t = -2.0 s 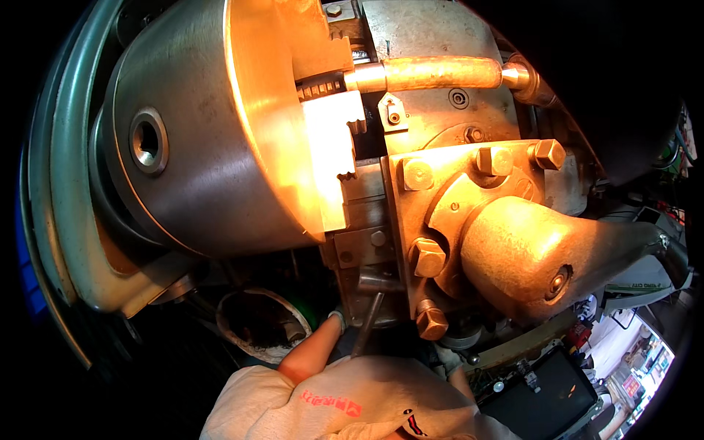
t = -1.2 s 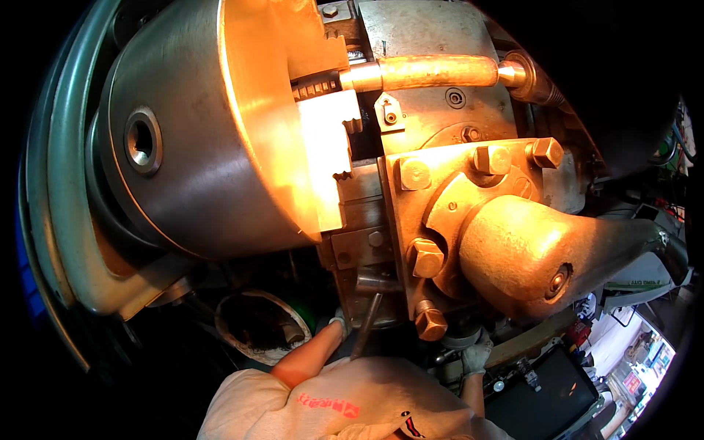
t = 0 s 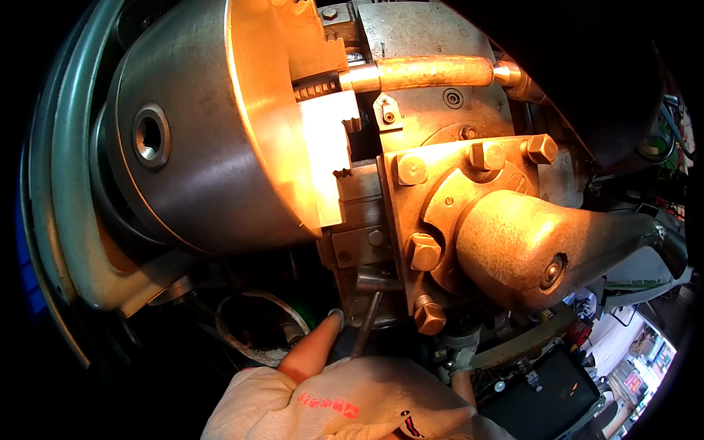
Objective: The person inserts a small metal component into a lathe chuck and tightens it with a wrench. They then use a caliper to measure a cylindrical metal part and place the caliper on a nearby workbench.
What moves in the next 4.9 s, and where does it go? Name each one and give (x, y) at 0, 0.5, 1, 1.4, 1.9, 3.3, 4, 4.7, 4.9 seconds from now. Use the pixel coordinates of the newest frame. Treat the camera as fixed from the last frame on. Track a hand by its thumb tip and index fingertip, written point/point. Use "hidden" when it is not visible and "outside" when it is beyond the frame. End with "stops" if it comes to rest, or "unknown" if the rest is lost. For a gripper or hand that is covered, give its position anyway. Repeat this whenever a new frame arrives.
lathe handwheel with chrome crank: (453, 356) (451, 357) (453, 354) (455, 355) (458, 355) (461, 349) (460, 344) (459, 316) (460, 326)
left hand: (359, 294)/(363, 294) (357, 291)/(361, 291) (351, 290)/(355, 289) (349, 291)/(353, 290) (348, 293)/(353, 292) (348, 292)/(353, 290) (355, 296)/(355, 292) (350, 286)/(341, 283) (354, 288)/(346, 281)
right hand: (448, 340)/(453, 332) (445, 338)/(450, 331) (445, 341)/(449, 333) (444, 340)/(449, 331) (441, 340)/(445, 332) (436, 343)/(441, 335) (438, 339)/(442, 331) (445, 319)/(452, 311) (470, 321)/(472, 317)

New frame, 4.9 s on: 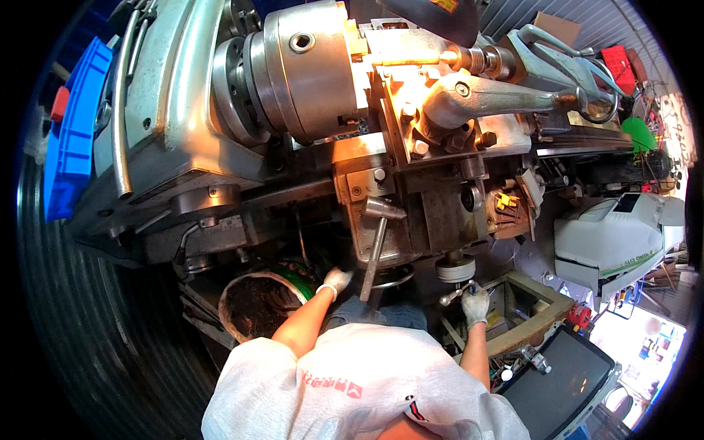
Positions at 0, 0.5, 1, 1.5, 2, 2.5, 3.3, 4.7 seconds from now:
lathe handwheel with chrome crank: (458, 293) (458, 289) (472, 294) stops
left hand: (356, 271)/(348, 268) (344, 269)/(332, 271) (296, 249)/(297, 240) (362, 288)/(361, 267) (375, 306)/(376, 289) (382, 334)/(382, 318) (412, 324)/(413, 310) (490, 248)/(482, 234)
right hand: (466, 290)/(467, 288) (467, 300)/(484, 284) (479, 322)/(504, 313) (469, 370)/(476, 369) (479, 369)/(478, 371) (506, 344)/(506, 347) (505, 348)/(503, 350) (502, 239)/(514, 211)

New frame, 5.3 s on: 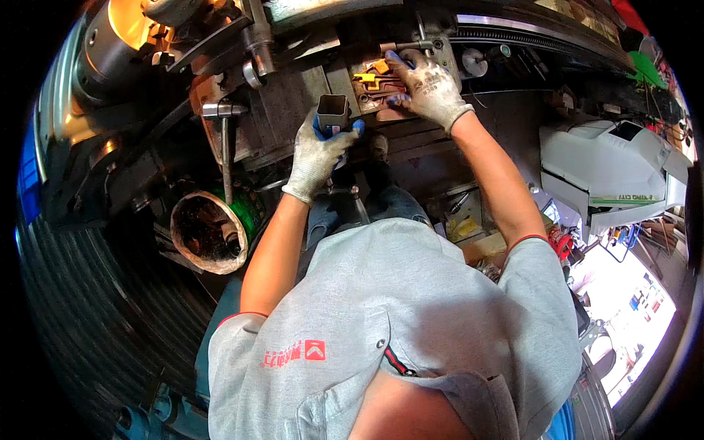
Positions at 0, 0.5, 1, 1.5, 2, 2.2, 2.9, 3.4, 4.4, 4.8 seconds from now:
square metal tube holder: (332, 114) (342, 113) (348, 106) (376, 69) (384, 72) (376, 66) (384, 64) (382, 63) (381, 72) (373, 77)
bunch of hex keys and yellow-handled keys: (376, 80) (377, 85) (379, 67) (397, 35) (383, 56) (369, 49) (372, 45) (379, 54) hidden hidden
left hand: (360, 130)/(342, 113) (365, 131)/(348, 117) (372, 124)/(354, 109) (393, 89)/(376, 67) (393, 92)/(376, 65) (393, 86)/(377, 64) (394, 82)/(379, 51) (400, 78)/(374, 44) (399, 86)/(379, 54) (396, 93)/(378, 54)
right hand: (393, 98)/(390, 52) (394, 99)/(382, 70) (393, 83)/(395, 64) (418, 44)/(405, 20) (424, 50)/(400, 41) (412, 43)/(408, 39) (406, 34)/(403, 33) (411, 38)/(408, 35) (408, 51)/(372, 45) (392, 42)/(363, 18)

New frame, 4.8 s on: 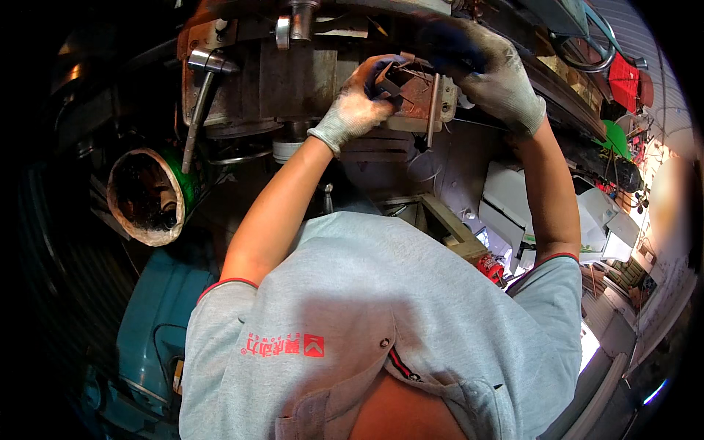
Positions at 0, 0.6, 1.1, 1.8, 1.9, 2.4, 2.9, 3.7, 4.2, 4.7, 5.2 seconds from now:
square metal tube holder: (388, 80) (395, 79) (392, 78) (369, 91) (370, 89) (379, 90) (362, 94) (374, 107) (401, 142) (370, 230) (344, 276)
left hand: (404, 103)/(401, 60) (402, 105)/(394, 60) (396, 103)/(394, 61) (383, 112)/(379, 68) (381, 114)/(379, 68) (388, 113)/(387, 70) (379, 117)/(369, 74) (375, 128)/(381, 89) (406, 167)/(414, 125) (369, 249)/(391, 231) (339, 284)/(353, 279)
right hand: (438, 60)/(423, 27) (427, 68)/(424, 43) (424, 87)/(423, 74) (373, 40)/(385, 32) (372, 33)/(382, 27) (440, 92)/(440, 69) (417, 74)/(427, 74) (424, 115)/(439, 104) (428, 142)/(428, 133) (368, 241)/(403, 224) (342, 286)/(370, 286)

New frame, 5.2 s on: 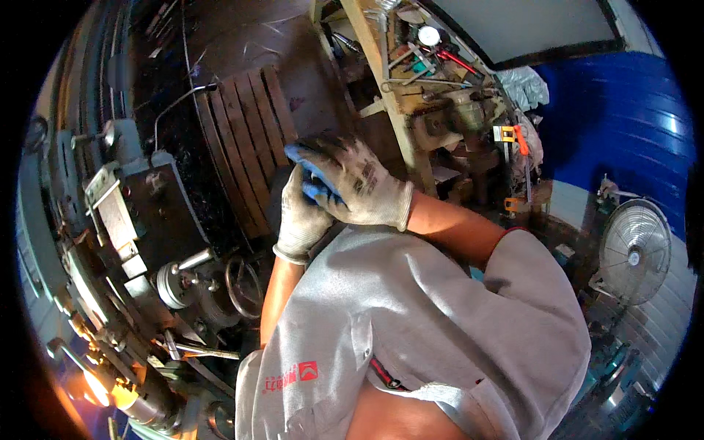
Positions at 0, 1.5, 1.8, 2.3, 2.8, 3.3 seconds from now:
square metal tube holder: (313, 181) (404, 122) (416, 129) (460, 128) (495, 81) (492, 82)
small steel hex key: hidden (447, 112) (445, 135) hidden hidden hidden
left hand: (331, 186)/(320, 161) (418, 138)/(409, 116) (423, 148)/(421, 120) (450, 152)/(449, 107) (394, 158)/(387, 130) (385, 160)/(374, 138)
right hand: (318, 193)/(300, 149) (458, 117)/(457, 107) (431, 142)/(438, 123) (469, 140)/(475, 112) (502, 80)/(515, 80) (499, 77)/(511, 80)

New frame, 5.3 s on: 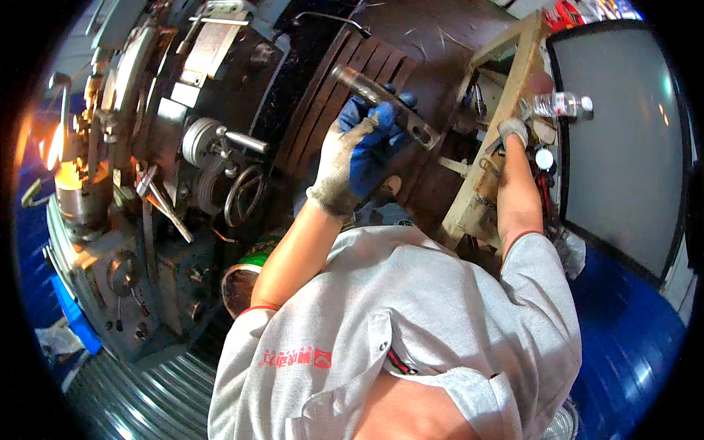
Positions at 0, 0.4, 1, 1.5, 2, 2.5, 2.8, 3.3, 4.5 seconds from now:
cylindrical metal shaft: (386, 107) (269, 72) (133, 111) (105, 175) (118, 191) (118, 208) (121, 209) (128, 208) (145, 203)
steel vernier caliper: hidden hidden outside (170, 45) (150, 133) (144, 194) (161, 195) (133, 150) (138, 165)
left hand: (382, 108)/(393, 94) (253, 76)/(266, 57) (122, 128)/(132, 109) (99, 187)/(107, 171) (116, 206)/(121, 181) (118, 218)/(117, 197) (118, 217)/(121, 194) (122, 213)/(129, 190) (142, 214)/(148, 195)
right hand: (504, 122)/(508, 126) (508, 118)/(513, 123) outside (152, 47)/(155, 31) (113, 148)/(114, 115) (104, 197)/(93, 167) (114, 203)/(113, 158) (111, 171)/(106, 141) (113, 180)/(110, 147)

